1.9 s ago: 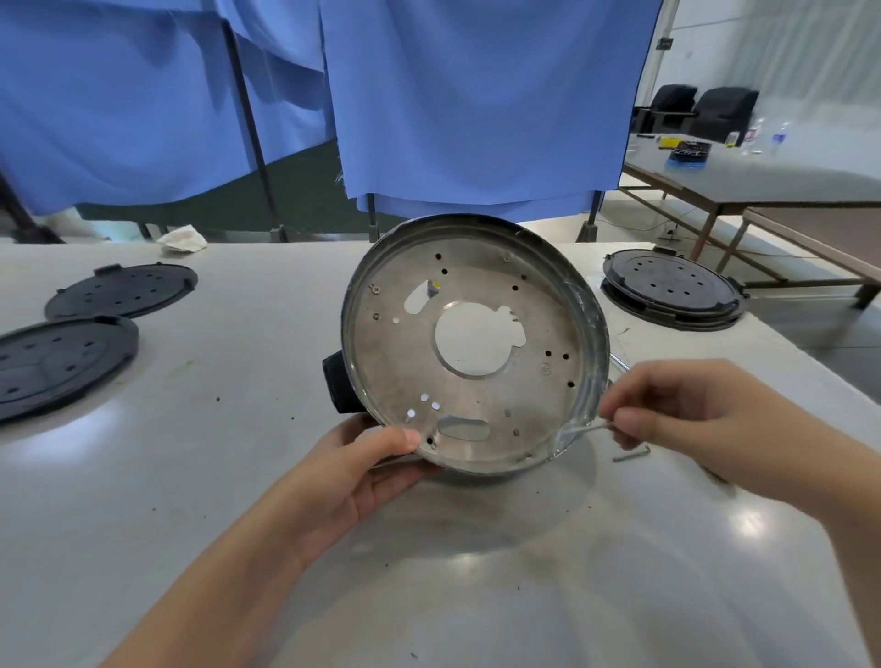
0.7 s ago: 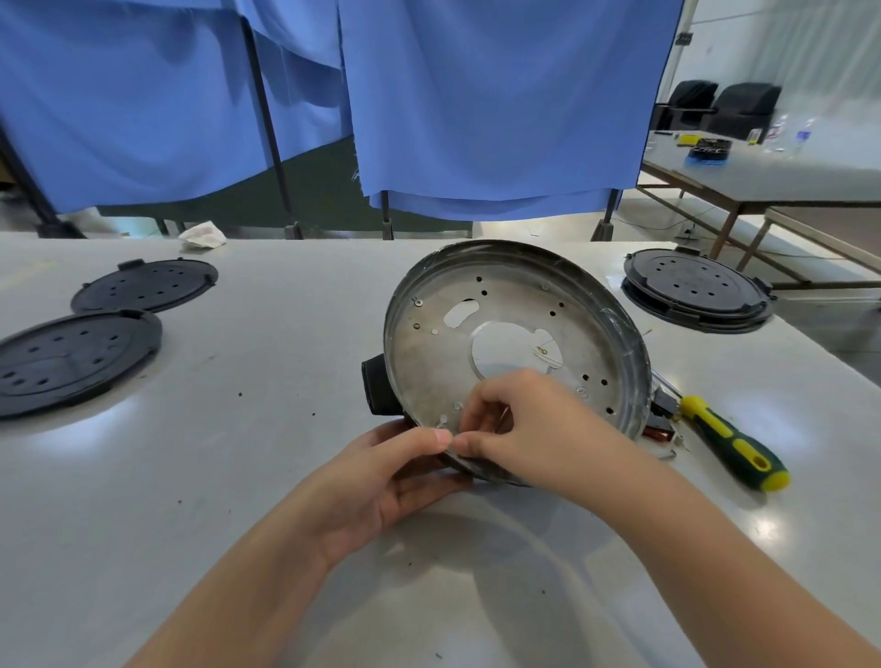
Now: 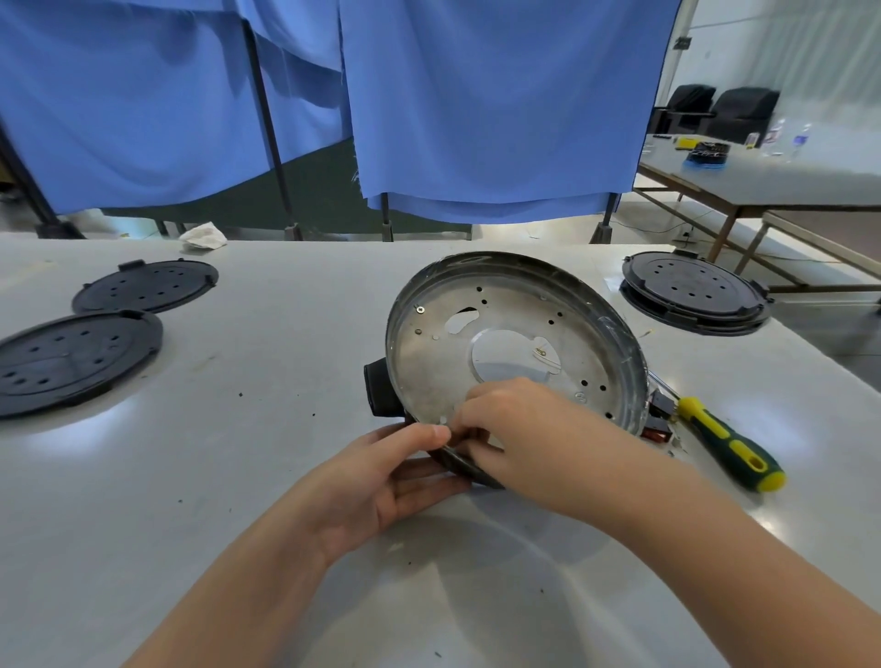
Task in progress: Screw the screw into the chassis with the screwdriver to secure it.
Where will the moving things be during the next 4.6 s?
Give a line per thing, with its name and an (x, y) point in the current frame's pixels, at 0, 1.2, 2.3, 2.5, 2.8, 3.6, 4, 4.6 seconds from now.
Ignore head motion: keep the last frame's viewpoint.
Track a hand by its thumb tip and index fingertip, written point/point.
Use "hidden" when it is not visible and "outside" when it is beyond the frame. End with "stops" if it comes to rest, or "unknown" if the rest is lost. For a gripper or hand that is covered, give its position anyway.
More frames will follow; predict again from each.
round metal chassis with black rim: (515, 366) (518, 383) (517, 388) stops
green and yellow screwdriver: (713, 430) (713, 430) (713, 430) (713, 430) (713, 430) (713, 430) (720, 430) (746, 324)
left hand: (450, 440)/(465, 440) (455, 423)/(451, 443) (456, 430)/(439, 444) (458, 429)/(439, 445) (456, 431)/(441, 445) (456, 431)/(439, 444) (454, 418)/(437, 440) (453, 419)/(441, 442)
right hand: (463, 431)/(438, 441) (460, 428)/(459, 427) (450, 432)/(451, 430) (458, 434)/(457, 437) (459, 424)/(454, 438) (657, 371)/(688, 371) (708, 452)/(737, 430) (711, 321)/(761, 289)

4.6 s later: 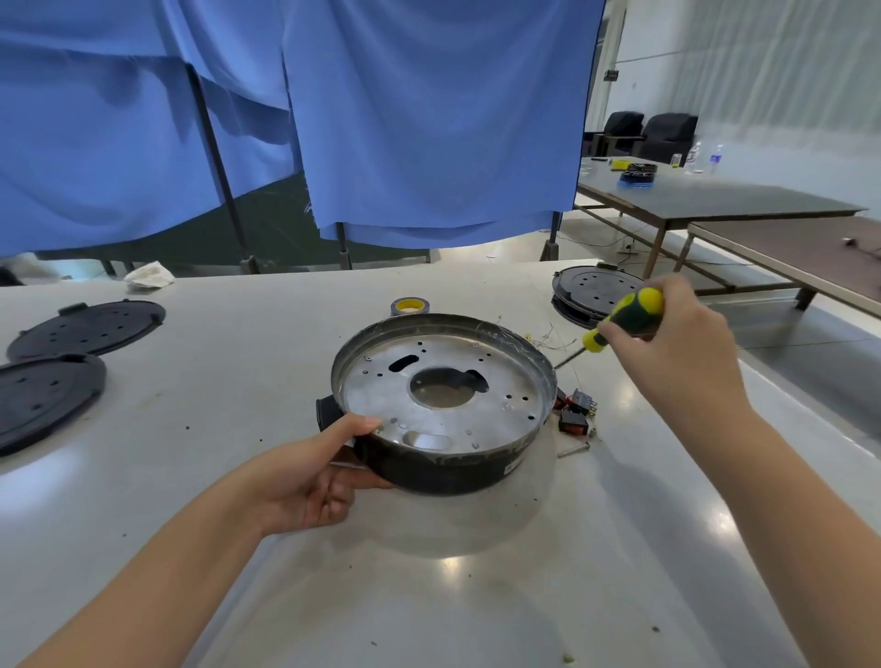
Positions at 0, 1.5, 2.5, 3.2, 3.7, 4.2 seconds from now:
green and yellow screwdriver: (614, 325) (394, 303) (367, 308) (375, 317) (383, 310) (361, 325)
right hand: (599, 324)/(634, 295) (389, 276)/(446, 216) (362, 227)/(346, 249) (343, 243)/(421, 252) (392, 247)/(363, 248) (330, 269)/(376, 265)

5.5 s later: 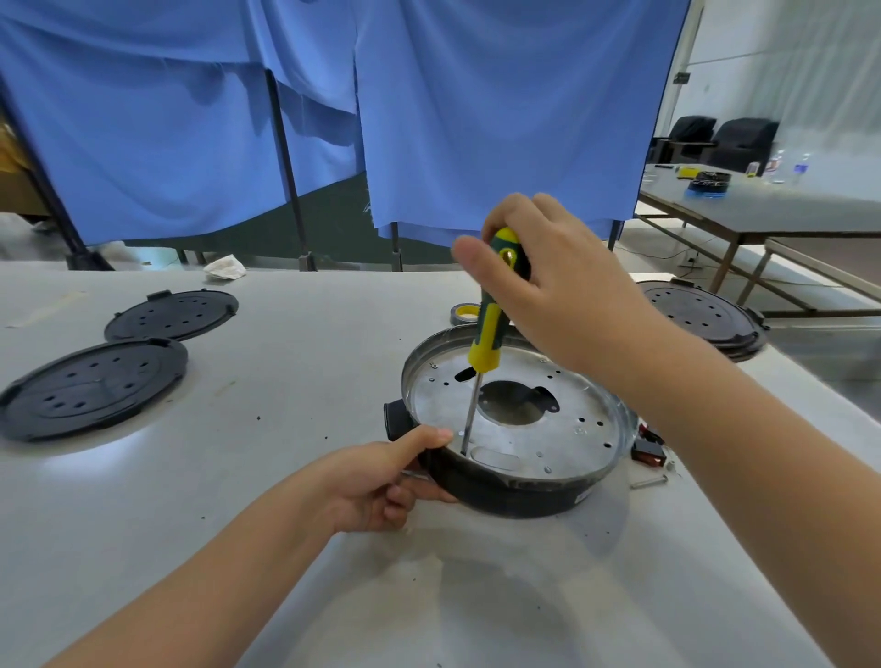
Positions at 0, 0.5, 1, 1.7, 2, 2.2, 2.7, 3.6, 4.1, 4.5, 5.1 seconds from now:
round metal chassis with black rim: (516, 417) (518, 417) (517, 418) (517, 417) (518, 417) (517, 418) (519, 424) (516, 435) stops
green and yellow screwdriver: (490, 331) (498, 333) (492, 332) (493, 341) (495, 333) (488, 341) (493, 341) (484, 365) (496, 374) (478, 353) (478, 362)
long silver screw: (464, 455) (465, 455) (465, 456) (466, 455) (466, 455) (467, 457) (473, 468) (471, 489) stops
left hand: (453, 441)/(440, 467) (455, 442)/(437, 464) (454, 443)/(438, 464) (454, 442)/(434, 463) (453, 442)/(435, 463) (456, 446)/(435, 464) (457, 457)/(450, 480) (452, 467)/(423, 516) (501, 432)/(482, 417) (479, 425)/(481, 419) (475, 422)/(501, 425)
right hand: (460, 240)/(480, 251) (509, 242)/(473, 251) (485, 243)/(454, 235) (498, 241)/(451, 251) (488, 248)/(463, 252) (454, 278)/(484, 269) (481, 255)/(464, 240) (472, 266)/(486, 290) (412, 275)/(531, 292) (479, 290)/(422, 248) (462, 272)/(467, 283)

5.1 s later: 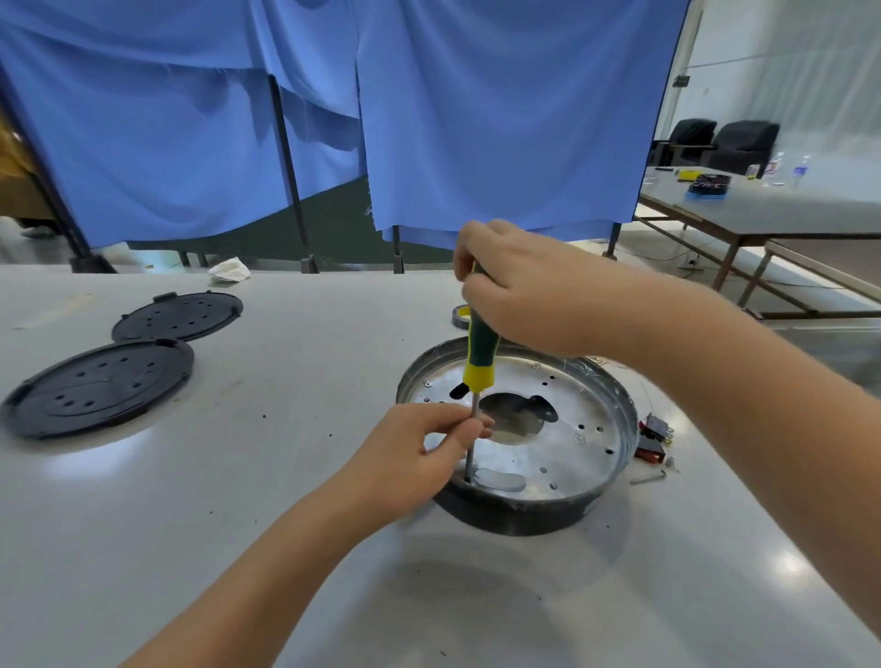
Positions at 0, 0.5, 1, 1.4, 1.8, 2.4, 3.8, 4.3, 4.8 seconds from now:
round metal chassis with black rim: (516, 431) (523, 436) (521, 436) (521, 436) (520, 435) (519, 435) (522, 434) (507, 434) (491, 429)
green and yellow screwdriver: (480, 358) (492, 370) (482, 378) (480, 374) (486, 376) (479, 374) (671, 342) (748, 436) (735, 465)
left hand: (477, 418)/(503, 421) (500, 492)/(485, 459) (499, 491)/(481, 459) (500, 488)/(483, 455) (500, 489)/(482, 458) (499, 488)/(480, 459) (597, 501)/(549, 399) (573, 514)/(551, 429) (518, 514)/(535, 416)
right hand: (465, 271)/(470, 281) (445, 298)/(524, 288) (421, 285)/(503, 285) (436, 298)/(474, 293) (458, 304)/(446, 299) (455, 300)/(461, 298) (704, 263)/(704, 304) (721, 367)/(711, 397) (675, 401)/(709, 427)

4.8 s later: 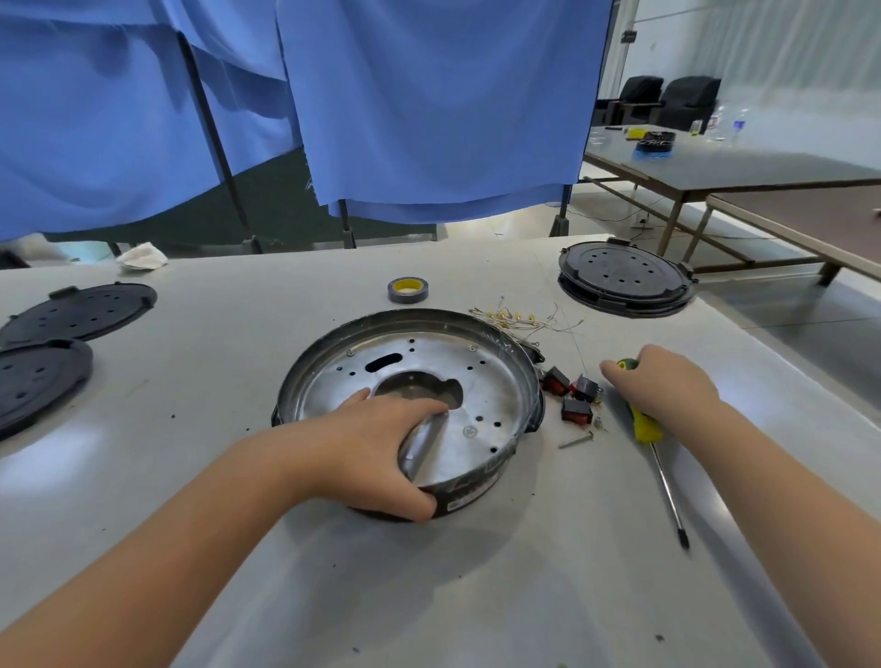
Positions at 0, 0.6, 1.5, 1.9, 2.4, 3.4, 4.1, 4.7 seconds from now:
round metal chassis with black rim: (410, 409) (408, 406) (415, 377) (431, 344) (370, 242) (357, 295) (396, 300) (413, 297)
green and yellow screwdriver: (646, 424) (576, 425) stops
long silver screw: hidden (324, 459) (313, 399) (316, 355) hidden hidden (285, 329) (290, 292)
small metal nut: (597, 423) (597, 423) hidden hidden (438, 354) hidden hidden hidden
left hand: (438, 495)/(459, 390) (514, 448)/(501, 418) (424, 465)/(409, 492) (409, 457)/(410, 472) (366, 327)/(352, 310) (382, 363)/(378, 356) (396, 442)/(364, 410) (399, 424)/(432, 406)
right hand: (606, 361)/(638, 384) (594, 390)/(597, 391) (590, 404)/(593, 405) (553, 427)/(542, 438) (448, 364)/(436, 351) (426, 376)/(415, 375) (436, 397)/(418, 400) (418, 421)/(390, 416)

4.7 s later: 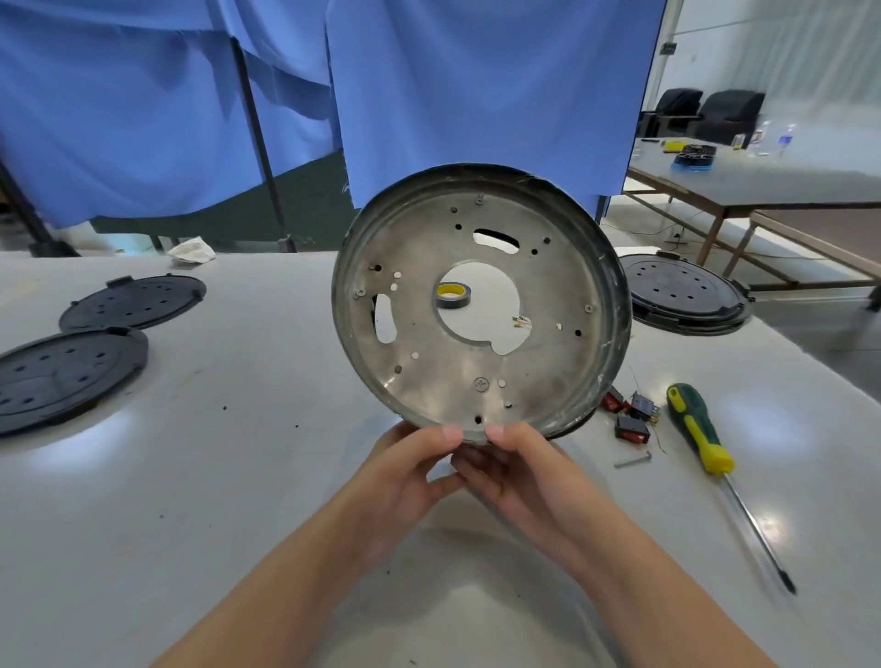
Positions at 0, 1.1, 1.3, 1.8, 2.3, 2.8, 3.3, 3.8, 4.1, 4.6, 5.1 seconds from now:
round metal chassis with black rim: (480, 303) (433, 307) (435, 310) (435, 308) (449, 307) (460, 316) (471, 322) (479, 323) (475, 324) (469, 325) (454, 320)
long silver screw: (359, 292) (327, 314) (329, 316) (322, 312) (343, 293) (359, 291) (371, 289) (379, 284) (374, 289) (366, 290) (349, 299)
long silver screw: (633, 460) (630, 465) (629, 466) (540, 431) (438, 417) (436, 425) (445, 428) (445, 429) (444, 433) (438, 423) (428, 419)
left hand: (464, 431)/(492, 416) (426, 427)/(454, 415) (426, 428)/(451, 413) (427, 428)/(453, 413) (430, 421)/(451, 402) (434, 426)/(455, 403) (437, 434)/(460, 413) (441, 437)/(459, 413) (440, 436)/(457, 414) (434, 419)/(451, 410) (428, 418)/(450, 408)
right hand: (481, 430)/(449, 422) (606, 448)/(577, 441) (645, 456)/(618, 449) (549, 428)/(555, 428) (450, 407)/(452, 407) (448, 408)/(436, 419) (456, 422)/(456, 421) (455, 421)/(460, 419) (452, 420)/(460, 421) (486, 374)/(484, 376) (675, 393)/(718, 412)

